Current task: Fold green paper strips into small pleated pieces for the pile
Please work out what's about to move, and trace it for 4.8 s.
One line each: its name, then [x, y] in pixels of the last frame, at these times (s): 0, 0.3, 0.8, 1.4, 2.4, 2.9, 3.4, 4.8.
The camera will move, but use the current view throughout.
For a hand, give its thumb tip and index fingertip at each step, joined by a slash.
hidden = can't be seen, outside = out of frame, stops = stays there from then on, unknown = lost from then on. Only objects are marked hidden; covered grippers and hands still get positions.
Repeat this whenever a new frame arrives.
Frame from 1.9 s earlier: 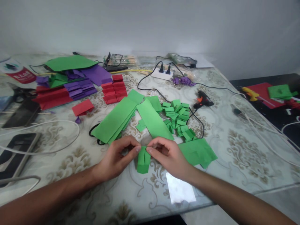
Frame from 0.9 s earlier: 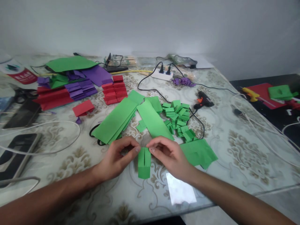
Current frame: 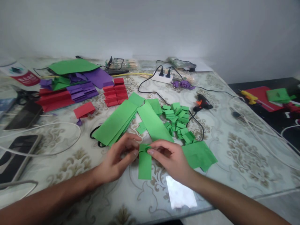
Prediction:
left hand: [138, 150]/[141, 143] [141, 150]/[140, 150] [140, 147]/[137, 151] [141, 149]/[137, 152] [141, 148]/[137, 151] [142, 151]/[138, 150] [142, 151]/[140, 149] [142, 149]/[138, 150]
right hand: [147, 151]/[147, 150] [146, 150]/[147, 150] [146, 151]/[149, 152] [146, 150]/[151, 153] [146, 150]/[147, 150] [147, 149]/[149, 147] [148, 152]/[146, 150] [145, 150]/[152, 154]

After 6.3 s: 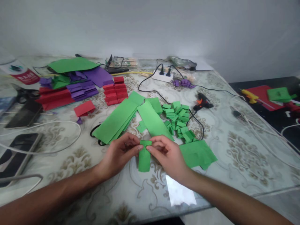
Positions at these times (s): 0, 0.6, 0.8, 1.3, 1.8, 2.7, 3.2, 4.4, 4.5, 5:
right hand: [147, 147]/[149, 143] [146, 149]/[148, 143] [147, 148]/[148, 143] [145, 148]/[147, 141] [146, 147]/[147, 141] [145, 148]/[148, 145] [145, 146]/[147, 146] [143, 151]/[156, 158] [144, 151]/[157, 158] [144, 150]/[149, 154]

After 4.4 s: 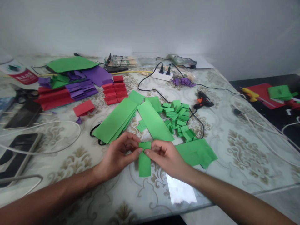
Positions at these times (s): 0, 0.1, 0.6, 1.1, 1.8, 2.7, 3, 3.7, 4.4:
narrow green paper strip: [145, 159] [145, 159] [144, 157] [145, 157] [144, 160] [144, 151] [144, 153] [143, 150] [144, 154]
right hand: [143, 150]/[156, 158] [144, 150]/[157, 157] [144, 149]/[149, 153] [144, 150]/[150, 154] [143, 149]/[155, 157] [145, 151]/[146, 141] [145, 151]/[145, 143] [145, 150]/[145, 146] [146, 149]/[147, 145]

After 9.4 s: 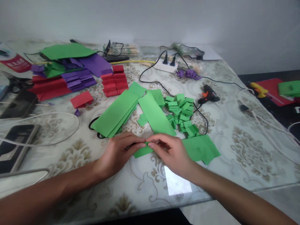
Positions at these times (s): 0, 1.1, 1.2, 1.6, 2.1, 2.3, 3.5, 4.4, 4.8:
right hand: [149, 143]/[145, 143] [147, 144]/[147, 143] [147, 143]/[148, 144] [146, 145]/[148, 143] [149, 141]/[150, 137] [149, 142]/[149, 137] [150, 140]/[149, 140] [148, 145]/[146, 144] [147, 144]/[146, 144]

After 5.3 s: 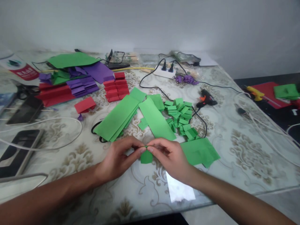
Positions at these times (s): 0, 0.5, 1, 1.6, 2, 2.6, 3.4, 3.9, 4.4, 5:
left hand: [144, 148]/[144, 150] [143, 148]/[144, 150] [142, 147]/[143, 149] [142, 148]/[143, 149] [142, 148]/[143, 151] [142, 148]/[142, 152] [142, 148]/[141, 152] [143, 147]/[141, 152] [142, 146]/[138, 151] [142, 142]/[138, 148]
right hand: [147, 148]/[146, 148] [147, 147]/[148, 149] [148, 148]/[148, 149] [148, 148]/[148, 150] [147, 148]/[148, 149] [147, 148]/[147, 151] [147, 150]/[148, 152] [147, 150]/[149, 152] [148, 149]/[150, 150] [151, 153]/[145, 151]

